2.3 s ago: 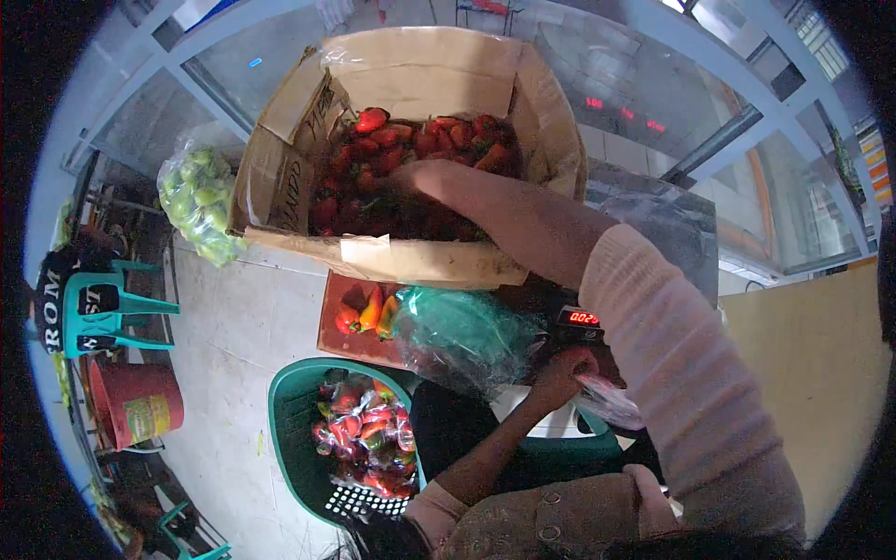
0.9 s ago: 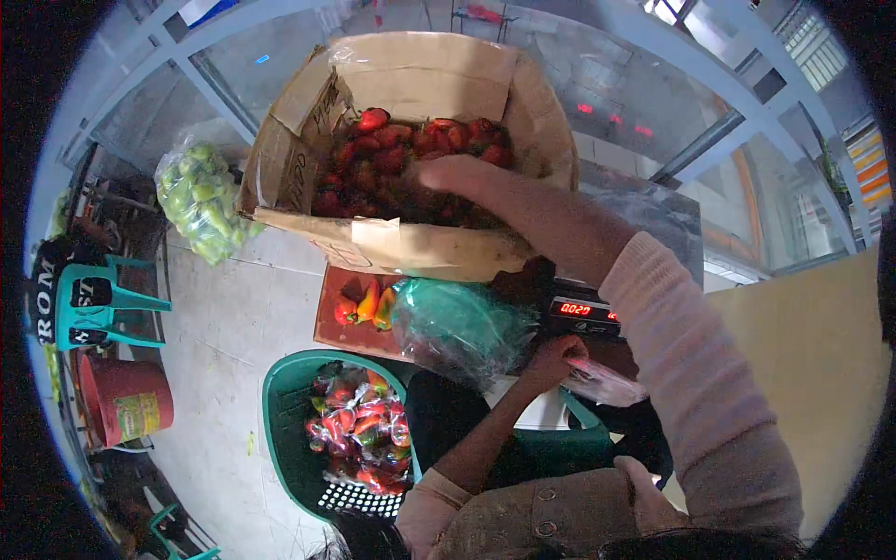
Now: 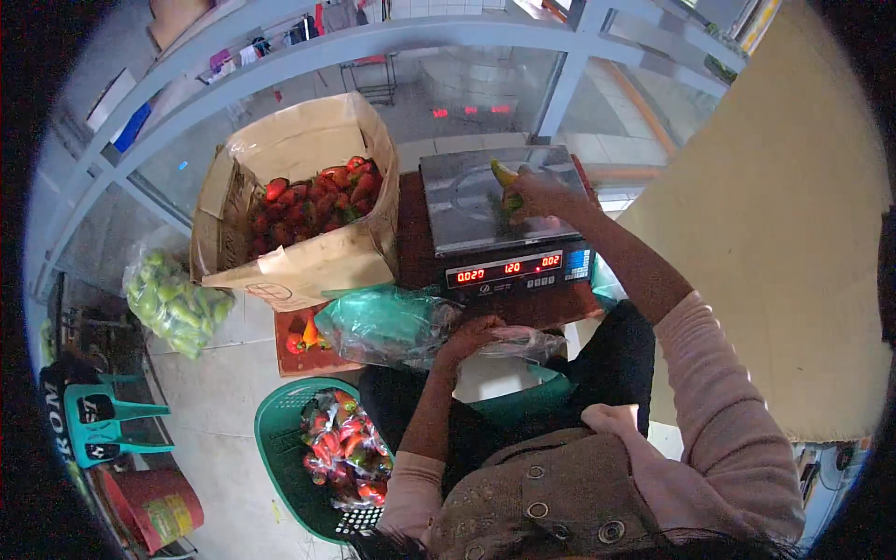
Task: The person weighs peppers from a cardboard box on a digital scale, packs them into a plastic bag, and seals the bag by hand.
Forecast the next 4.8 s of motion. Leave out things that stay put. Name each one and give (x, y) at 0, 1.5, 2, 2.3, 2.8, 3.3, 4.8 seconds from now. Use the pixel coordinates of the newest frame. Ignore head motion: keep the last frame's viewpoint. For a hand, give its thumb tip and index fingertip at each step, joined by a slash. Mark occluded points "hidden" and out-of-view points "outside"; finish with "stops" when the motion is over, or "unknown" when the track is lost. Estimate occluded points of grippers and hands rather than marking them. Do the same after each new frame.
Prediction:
clear plastic bag: (521, 343) (552, 343) (548, 345) (552, 345) (549, 346) (545, 340) (530, 343)
long orange pepper: hidden hidden hidden (328, 181) (314, 166) (271, 162) (495, 203)
left hand: (503, 338)/(507, 329) (518, 334)/(518, 328) (521, 332)/(521, 328) (525, 332)/(524, 328) (524, 334)/(521, 330) (522, 331)/(521, 326) (510, 333)/(509, 326)
right hand: (513, 221)/(506, 189) (313, 200)/(323, 197) (334, 202)/(342, 193) (328, 196)/(330, 181) (318, 173)/(318, 161) (288, 169)/(273, 152) (486, 177)/(489, 164)

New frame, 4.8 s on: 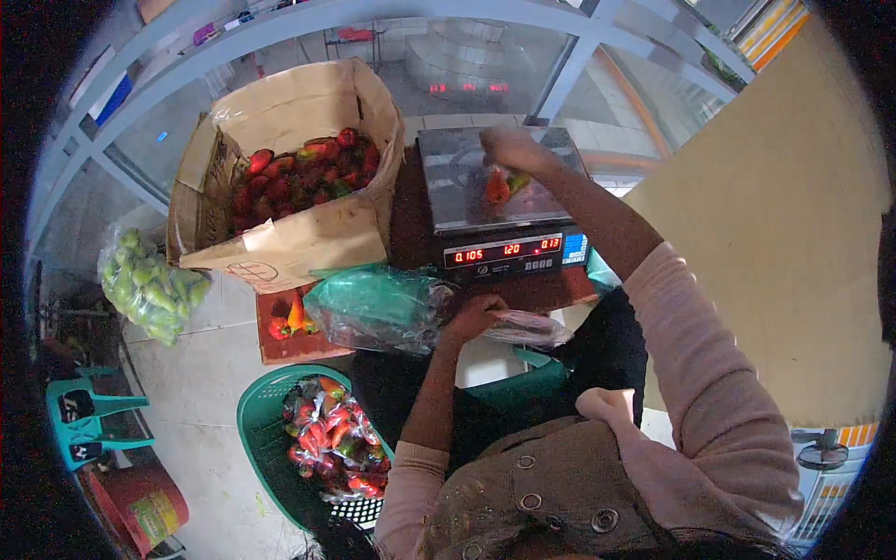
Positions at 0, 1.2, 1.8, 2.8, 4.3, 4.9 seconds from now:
clear plastic bag: (525, 329) (536, 335) (533, 337) (532, 336) (470, 371) (465, 373)
left hand: (504, 318)/(503, 311) (509, 321)/(512, 315) (518, 320)/(517, 317) (520, 322)/(519, 319) (448, 375)/(449, 364) (445, 371)/(447, 360)
right hand: (486, 156)/(489, 144) (366, 84)/(365, 74) (350, 178)/(354, 174) (351, 183)/(355, 176) (536, 187)/(546, 164) (570, 217)/(572, 202)

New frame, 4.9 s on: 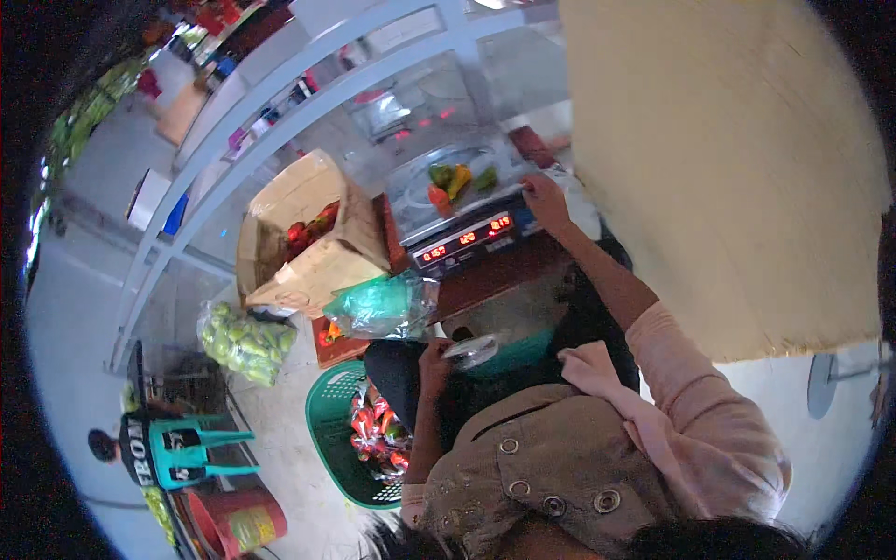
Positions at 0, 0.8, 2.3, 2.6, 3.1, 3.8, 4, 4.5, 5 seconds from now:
clear plastic bag: (472, 351) (529, 331) (505, 328) (504, 328) (493, 331) (506, 331) (504, 332) (510, 339) (512, 339)
small green pepper: (486, 181) (383, 145) hidden hidden hidden hidden hidden hidden hidden
left hand: (453, 352)/(453, 342) (501, 337)/(499, 327) (486, 336)/(478, 325) (478, 335)/(471, 325) (469, 340)/(464, 327) (485, 336)/(479, 326) (485, 335)/(481, 325) (488, 344)/(482, 335) (490, 344)/(484, 335)
right hand: (527, 193)/(524, 180) (371, 159)/(374, 145) (494, 178)/(502, 157) (496, 179)/(499, 162) (540, 212)/(543, 218) (381, 223)/(378, 210) (309, 220)/(311, 196) (458, 185)/(433, 172) (465, 192)/(428, 180)

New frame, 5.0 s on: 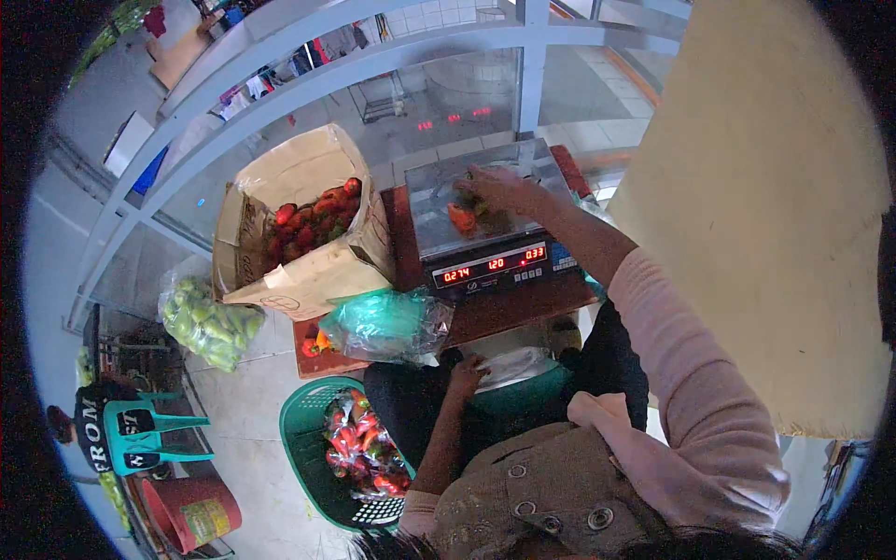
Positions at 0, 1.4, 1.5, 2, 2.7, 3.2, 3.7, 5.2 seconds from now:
clear plastic bag: (512, 367) (488, 330) (498, 335) (510, 332) (521, 344) (541, 350) (512, 342) (453, 393)
yellow-green pepper: (483, 209) (523, 411) (520, 402) (532, 382) hidden hidden hidden (453, 404)
plump green pepper: (466, 195) (508, 390) (512, 379) hidden hidden hidden hidden (469, 407)
left hand: (489, 370)/(482, 359) (467, 343)/(469, 330) (483, 345)/(484, 330) (496, 355)/(491, 348) (505, 356)/(500, 345) (531, 365)/(527, 354) (499, 358)/(497, 344) (421, 374)/(427, 376)
right hand: (490, 205)/(452, 184) (504, 392)/(484, 350) (500, 381)/(487, 338) (501, 338)/(497, 309) (517, 357)/(513, 347) (520, 364)/(515, 354) (491, 354)/(482, 342) (524, 201)/(522, 180)

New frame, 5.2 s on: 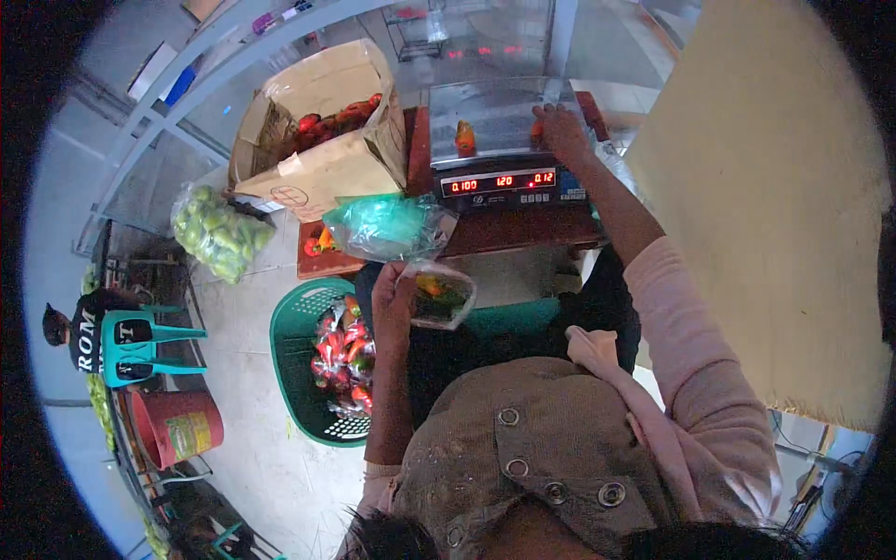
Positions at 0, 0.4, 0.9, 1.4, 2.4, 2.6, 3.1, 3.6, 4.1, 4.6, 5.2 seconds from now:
clear plastic bag: (438, 294) (442, 288) (478, 277) (467, 278) (423, 281) (436, 272) (461, 266) (463, 266) (458, 273) (488, 215) (515, 210)
long orange pepper: (465, 137) (465, 137) (465, 137) (465, 137) (458, 144) (454, 245) hidden hidden hidden hidden hidden
small red-orange pepper: (538, 130) (510, 156) hidden hidden (415, 283) hidden hidden hidden hidden hidden hidden
left hand: (409, 269)/(415, 274) (412, 266)/(418, 269) (478, 272)/(470, 271) (469, 273)/(462, 274) (399, 258)/(401, 263) (414, 245)/(416, 250) (465, 267)/(459, 266) (458, 271)/(450, 269) (427, 250)/(426, 252) (439, 195)/(439, 197) (516, 180)/(511, 192)
right hand: (537, 131)/(538, 111) (513, 168)/(520, 153) (471, 291)/(467, 276) (455, 289)/(450, 283) (454, 157)/(452, 139) (458, 254)/(443, 240) (455, 270)/(451, 266) (451, 280)/(456, 270) (463, 273)/(457, 259) (504, 195)/(505, 179) (523, 203)/(520, 182)

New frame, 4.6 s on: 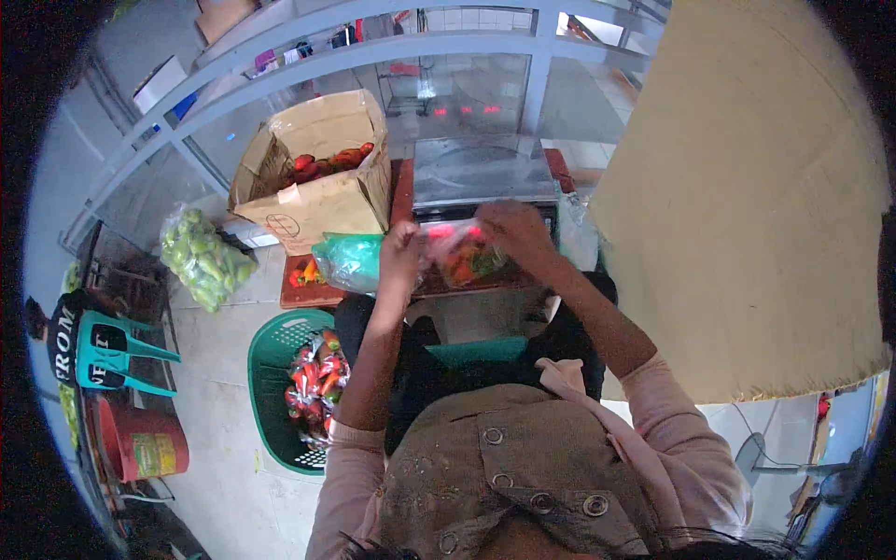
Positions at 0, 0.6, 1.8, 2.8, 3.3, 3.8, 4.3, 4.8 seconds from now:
clear plastic bag: (462, 252) (486, 246) (486, 264) (478, 267) (464, 261) (466, 275) (471, 270) (489, 269)
left hand: (419, 234)/(420, 235) (487, 218)/(482, 228) (459, 258)/(462, 251) (462, 259)/(471, 257) (452, 243)/(453, 237) (431, 233)/(448, 237) (431, 229)/(441, 220) (464, 247)/(474, 243)
right hand: (477, 234)/(477, 220) (493, 242)/(491, 224) (535, 234)/(522, 228) (503, 262)/(477, 263) (504, 265)/(474, 262) (512, 266)/(485, 263) (508, 280)/(476, 285) (520, 256)/(519, 236)

